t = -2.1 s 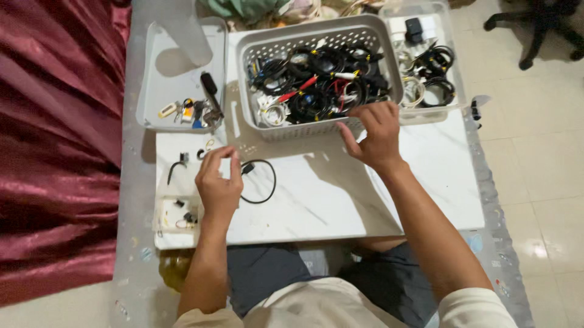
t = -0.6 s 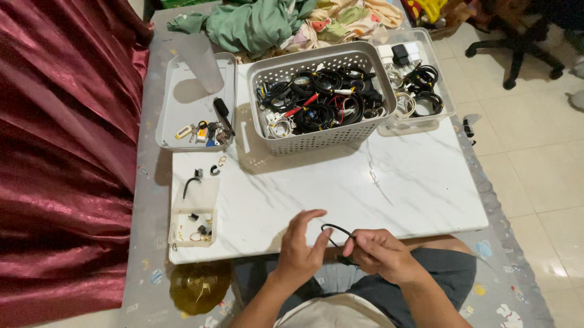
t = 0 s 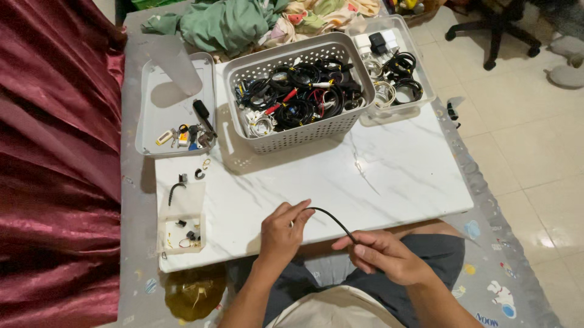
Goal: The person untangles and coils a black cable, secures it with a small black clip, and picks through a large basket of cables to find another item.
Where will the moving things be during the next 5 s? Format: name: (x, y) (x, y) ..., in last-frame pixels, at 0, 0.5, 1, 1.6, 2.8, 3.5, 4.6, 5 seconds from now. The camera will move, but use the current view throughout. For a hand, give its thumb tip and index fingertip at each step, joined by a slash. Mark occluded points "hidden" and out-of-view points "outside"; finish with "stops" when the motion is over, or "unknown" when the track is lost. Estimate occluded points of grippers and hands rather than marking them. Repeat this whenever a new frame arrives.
short black USB cable: (334, 221) (337, 220) (333, 230) (326, 211) (313, 206) (302, 201) (302, 230) (303, 251)
left hand: (309, 211)/(306, 199) (320, 256)/(330, 239) (296, 219)/(298, 214) (310, 205)/(314, 199) (327, 219)/(315, 207) (306, 195)/(304, 195) (294, 212)/(294, 216) (292, 237)/(291, 240)
right hand: (357, 247)/(339, 246) (339, 232)/(327, 228) (347, 216)/(344, 237) (345, 192)/(331, 218) (322, 210)/(317, 225) (311, 194)/(301, 204) (309, 229)/(300, 231) (313, 246)/(305, 243)

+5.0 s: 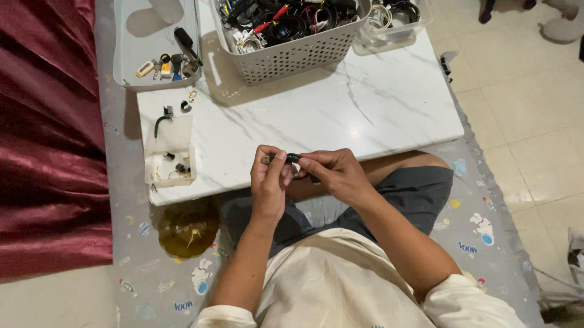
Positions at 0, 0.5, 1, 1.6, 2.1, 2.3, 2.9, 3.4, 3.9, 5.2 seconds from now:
short black USB cable: (294, 164) (291, 173) (273, 145) (235, 119) (232, 124) (232, 123) (235, 107) (239, 100) (235, 104) (236, 105)
red twist tie: (173, 176) (173, 176) (173, 176) (173, 176) (194, 154) (202, 145) (227, 118) (232, 107) (229, 103) (232, 109)
left hand: (282, 153)/(281, 157) (275, 166)/(274, 172) (261, 144)/(265, 138) (213, 165)/(210, 161) (163, 175)/(166, 176) (157, 173)/(162, 171) (234, 116)/(229, 119) (236, 107)/(232, 111) (231, 106)/(228, 109) (230, 110)/(225, 109)
right hand: (304, 161)/(296, 161) (299, 170)/(298, 162) (280, 139)/(276, 136) (240, 110)/(237, 109) (237, 115)/(234, 113) (238, 115)/(235, 114) (243, 101)/(240, 98) (242, 99)/(239, 86) (239, 103)/(236, 93) (238, 104)/(238, 101)

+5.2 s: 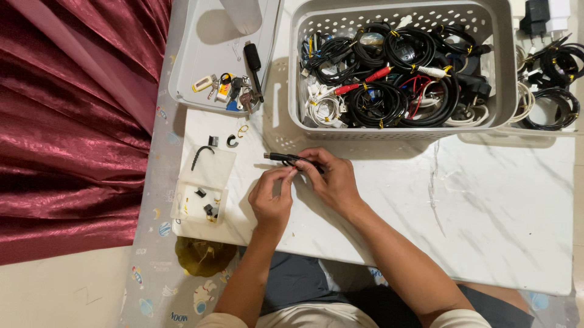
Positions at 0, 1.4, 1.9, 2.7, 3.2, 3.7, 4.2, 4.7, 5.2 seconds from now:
short black USB cable: (297, 163) (289, 190) (300, 178) (305, 177) (302, 178) stops
left hand: (289, 170)/(284, 168) (284, 169)/(285, 169) (292, 171)/(303, 168) (296, 176)/(293, 169) (293, 176)/(292, 170) (290, 179)/(290, 174) (291, 182)/(291, 168) (292, 183)/(292, 174) (287, 175)/(286, 171)
right hand: (301, 163)/(302, 157) (295, 182)/(293, 175) (308, 168)/(307, 163) (301, 168)/(298, 163) (300, 168)/(296, 161) (297, 178)/(294, 166) (299, 178)/(295, 166) (298, 175)/(295, 166) (295, 178)/(292, 170)

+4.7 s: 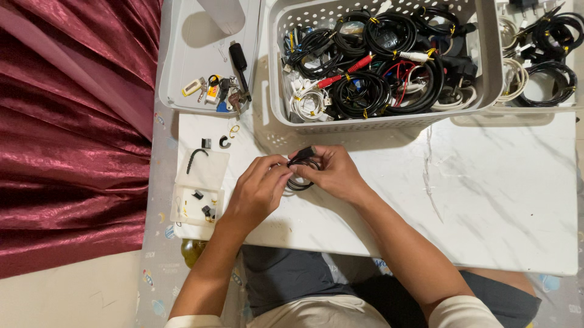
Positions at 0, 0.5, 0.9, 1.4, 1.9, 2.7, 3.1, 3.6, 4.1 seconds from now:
short black USB cable: (300, 171) (298, 174) (299, 174) (304, 174) (307, 177) (302, 190) (298, 186) stops
left hand: (288, 176)/(287, 168) (282, 169)/(281, 165) (290, 175)/(287, 162) (289, 170)/(290, 163) (289, 171)/(288, 167) (285, 191)/(285, 185) (286, 188)/(282, 182) (290, 186)/(286, 176) (285, 187)/(283, 182)
right hand: (295, 169)/(291, 160) (292, 172)/(288, 164) (294, 171)/(289, 162) (299, 169)/(293, 158) (300, 173)/(298, 164) (295, 190)/(291, 180) (294, 186)/(289, 176) stops

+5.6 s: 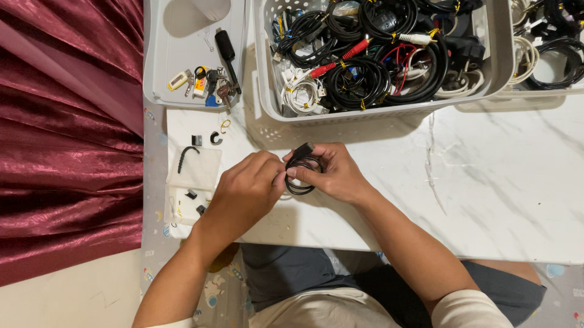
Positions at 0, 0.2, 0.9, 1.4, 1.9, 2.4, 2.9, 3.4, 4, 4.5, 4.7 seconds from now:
short black USB cable: (301, 172) (304, 171) (303, 174) (306, 170) (305, 177) (300, 173) (300, 156) (301, 154) (300, 156) (304, 169) (308, 168)
left hand: (281, 177)/(279, 171) (283, 175)/(282, 165) (287, 171)/(281, 158) (290, 171)/(276, 163) (284, 176)/(273, 140) (285, 171)/(285, 147) (288, 146)/(279, 137) (289, 157)/(279, 143) (275, 162)/(268, 145) (289, 166)/(289, 160) (289, 166)/(291, 161)
right hand: (292, 172)/(287, 162) (294, 171)/(288, 159) (296, 170)/(295, 160) (297, 166)/(296, 157) (295, 176)/(291, 168) (295, 170)/(290, 158) (297, 162)/(297, 143) (301, 155)/(298, 142) (304, 150)/(298, 140) (304, 165)/(299, 149) (303, 164)/(299, 151)

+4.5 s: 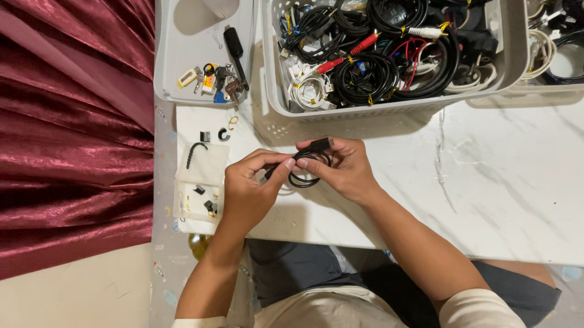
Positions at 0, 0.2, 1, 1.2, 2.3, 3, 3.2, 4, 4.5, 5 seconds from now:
short black USB cable: (306, 167) (309, 166) (308, 167) (305, 166) (306, 168) (297, 167) (286, 160) (284, 171) (291, 182) (302, 177)
red twist tie: hidden hidden hidden hidden hidden hidden hidden hidden (283, 188) (295, 183)
left hand: (290, 164)/(290, 158) (290, 165)/(292, 159) (288, 165)/(290, 161) (287, 164)/(287, 159) (288, 164)/(289, 161) (298, 169)/(294, 159) (288, 160)/(286, 155) (276, 164)/(276, 155) (275, 178)/(277, 168) (197, 200)/(200, 195)
right hand: (306, 163)/(301, 147) (305, 162)/(300, 149) (302, 163)/(299, 151) (300, 162)/(297, 149) (297, 166)/(298, 160) (296, 171)/(292, 134) (298, 169)/(306, 131) (304, 159)/(299, 170) (314, 173)/(311, 180) (320, 170)/(316, 176)

